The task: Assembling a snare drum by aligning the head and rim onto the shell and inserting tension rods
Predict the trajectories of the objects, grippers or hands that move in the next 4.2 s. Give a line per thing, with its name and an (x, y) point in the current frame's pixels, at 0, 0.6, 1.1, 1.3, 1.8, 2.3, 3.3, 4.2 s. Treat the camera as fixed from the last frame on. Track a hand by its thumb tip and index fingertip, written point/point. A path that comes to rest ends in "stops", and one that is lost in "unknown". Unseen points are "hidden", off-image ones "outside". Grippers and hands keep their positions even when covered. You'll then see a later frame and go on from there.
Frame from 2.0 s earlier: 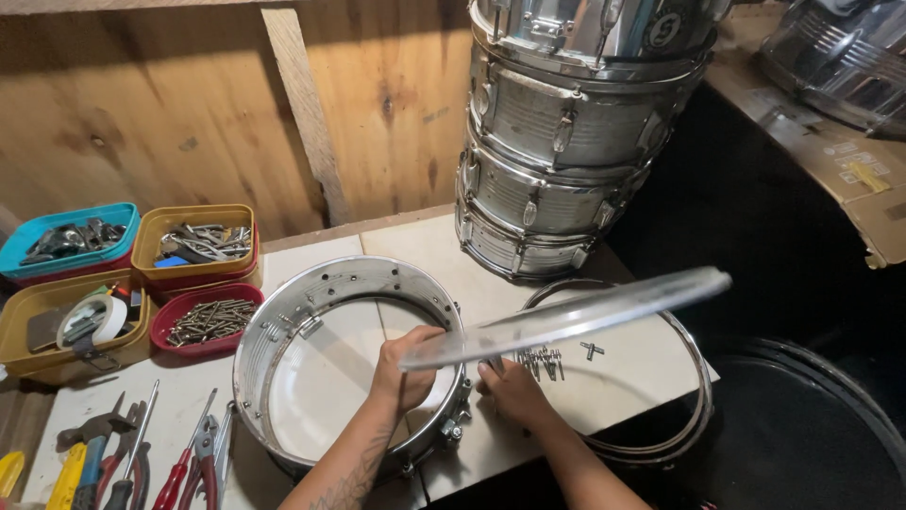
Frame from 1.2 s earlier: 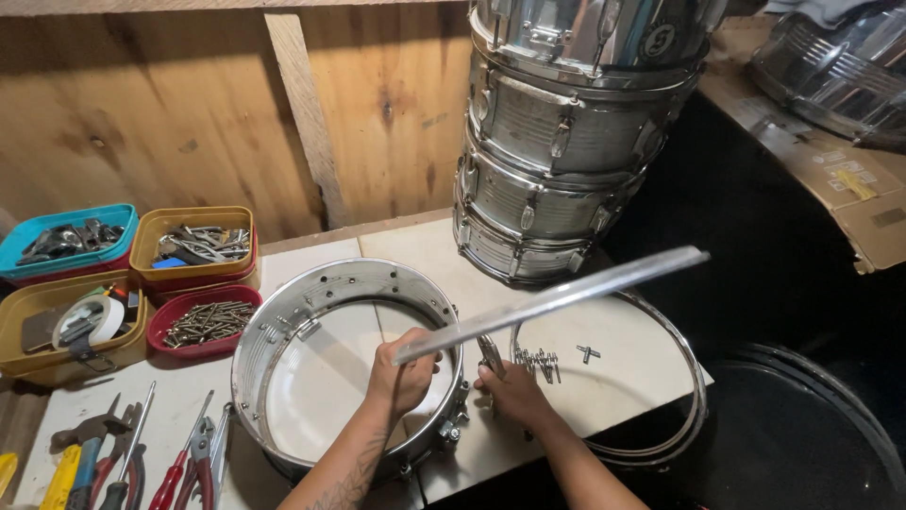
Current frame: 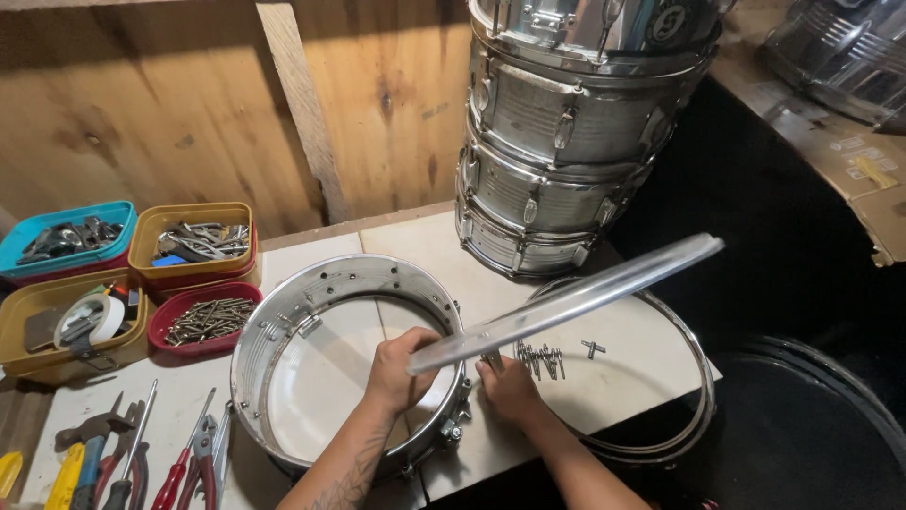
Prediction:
clear drum head with dark center patch: (566, 303) (553, 293) (554, 311) (559, 319) stops
right hand: (480, 365)/(488, 382) (477, 370)/(478, 387) (484, 369)/(479, 386) (483, 376)/(475, 385) (481, 367)/(479, 393) (478, 369)/(480, 378) (482, 371)/(476, 379) (484, 367)/(483, 345)

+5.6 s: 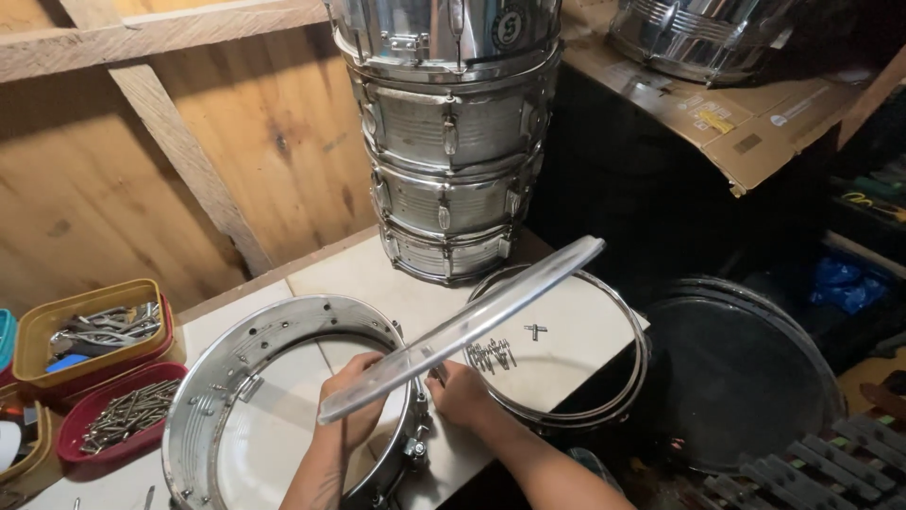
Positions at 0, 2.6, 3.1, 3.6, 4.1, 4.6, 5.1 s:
clear drum head with dark center patch: (462, 330) (429, 272) (433, 267) (444, 280) stops
silver locking pliers: (439, 373) (454, 401) stops
left hand: (392, 379)/(387, 358) (369, 363)/(381, 370) (373, 365)/(383, 372) (372, 366)/(386, 373) stops
right hand: (428, 381)/(433, 375) (636, 479)/(642, 493) (488, 433)/(486, 417) (482, 407)/(480, 405) (480, 400)/(474, 391) (479, 402)/(477, 402) (466, 391)/(462, 386)

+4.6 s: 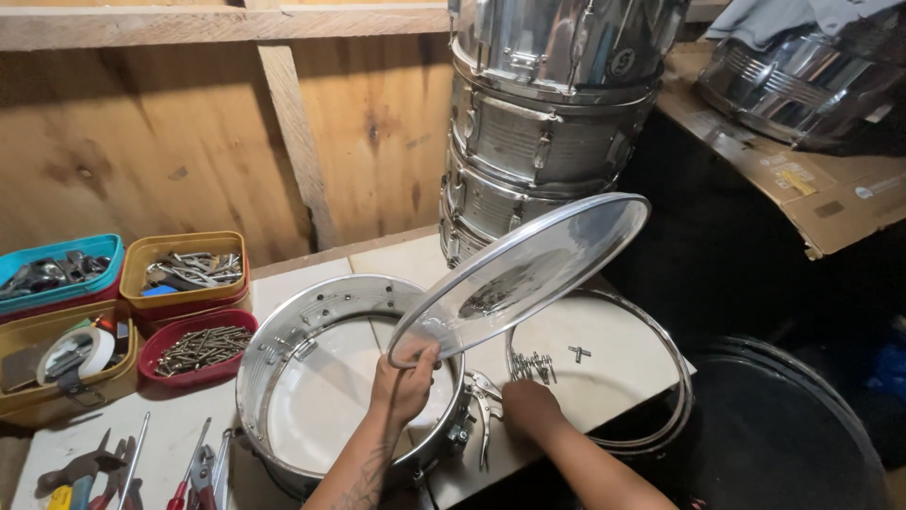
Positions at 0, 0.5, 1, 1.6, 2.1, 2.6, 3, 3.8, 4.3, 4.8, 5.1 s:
clear drum head with dark center patch: (518, 280) (515, 281) (512, 280) (512, 279) (524, 292) (524, 289) (531, 296) (531, 298) (539, 308) (541, 314) (546, 322)
silver locking pliers: (486, 404) (482, 401) (481, 405) (517, 384) (498, 385) stops
left hand: (434, 345)/(443, 358) (432, 345)/(440, 362) (432, 346)/(440, 361) (431, 346)/(440, 356) (434, 351)/(441, 362) (432, 348)/(437, 363) (436, 349)/(441, 367) (435, 348)/(439, 362) (434, 353)/(438, 368) (428, 363)/(441, 359) (426, 369)/(442, 352)
right hand: (516, 408)/(512, 408) (503, 395)/(500, 390) (484, 412)/(508, 399) (531, 415)/(507, 393) (504, 421)/(494, 406) (494, 418)/(490, 406) (492, 419)/(487, 404) (494, 416)/(489, 402) (484, 397)/(489, 403) (484, 389)/(492, 408) (482, 387)/(487, 405)

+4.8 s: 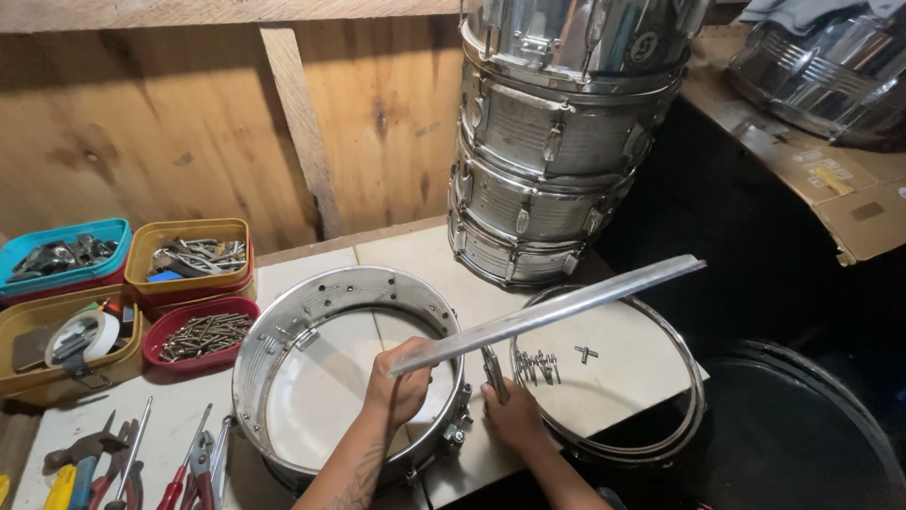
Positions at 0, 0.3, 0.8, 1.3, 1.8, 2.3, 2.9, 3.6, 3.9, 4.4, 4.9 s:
clear drum head with dark center patch: (546, 315) (551, 323) (542, 309) (544, 312) (541, 309) (555, 321) (544, 318) (547, 323) (552, 329) (556, 331) (554, 321)

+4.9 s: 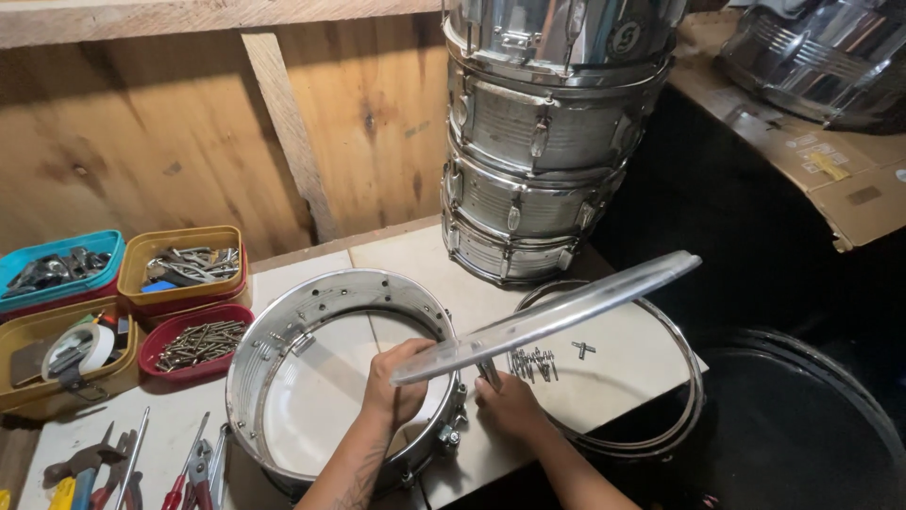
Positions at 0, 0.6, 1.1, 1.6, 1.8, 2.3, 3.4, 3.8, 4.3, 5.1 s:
clear drum head with dark center patch: (546, 317) (548, 326) (541, 311) (551, 317) (551, 320) (539, 328) (539, 322) (545, 320) (551, 334) (522, 290)
left hand: (422, 367)/(437, 349) (426, 366)/(437, 351) (421, 359)/(436, 351) (424, 367)/(435, 351) (440, 375)/(436, 350) (391, 425)/(380, 386) (437, 364)/(450, 340) (435, 362)/(449, 342) (444, 367)/(447, 344) (432, 343)/(441, 356)

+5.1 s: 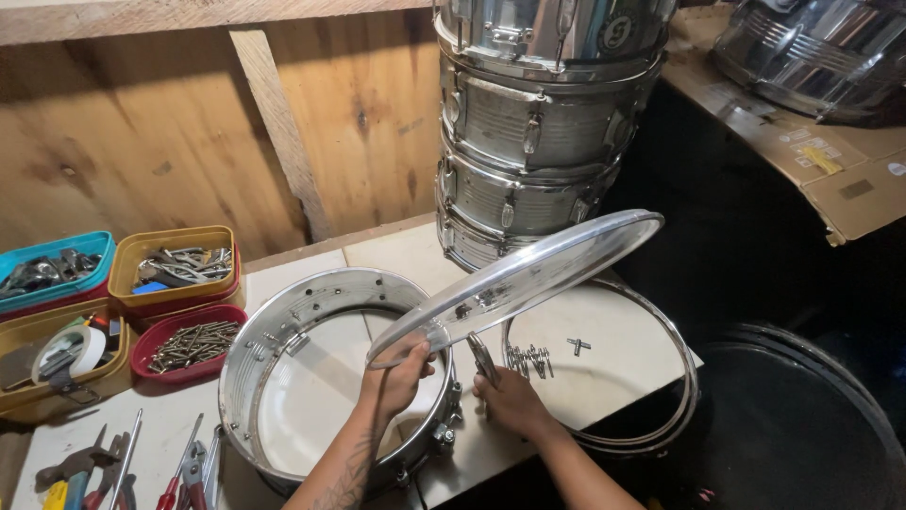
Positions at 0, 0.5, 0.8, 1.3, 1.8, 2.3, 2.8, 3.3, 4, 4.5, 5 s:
clear drum head with dark center patch: (515, 288) (523, 294) (532, 303) (527, 299) (533, 301) (546, 345) (541, 326) (533, 310) (547, 323) stops
silver locking pliers: (484, 364) (481, 363) (481, 366) (483, 361) (487, 362) (487, 382) (490, 373) (491, 365) (493, 377) hidden hidden
left hand: (425, 342)/(434, 355) (427, 343)/(434, 349) (423, 350)/(434, 354) (424, 345)/(432, 357) (422, 349)/(435, 351) (424, 353)/(429, 343) (416, 365)/(430, 345) (417, 364)/(428, 343) (421, 369)/(428, 346) (433, 363)/(438, 348) (429, 376)/(436, 351)
right hand: (477, 379)/(478, 394) (472, 376)/(481, 393) (469, 377)/(475, 393) (475, 376)/(473, 391) (478, 376)/(483, 396) (480, 377)/(483, 387) (480, 379)/(474, 390) (479, 371)/(478, 386) (489, 379)/(493, 391) (473, 384)/(460, 365) (472, 383)/(466, 365)

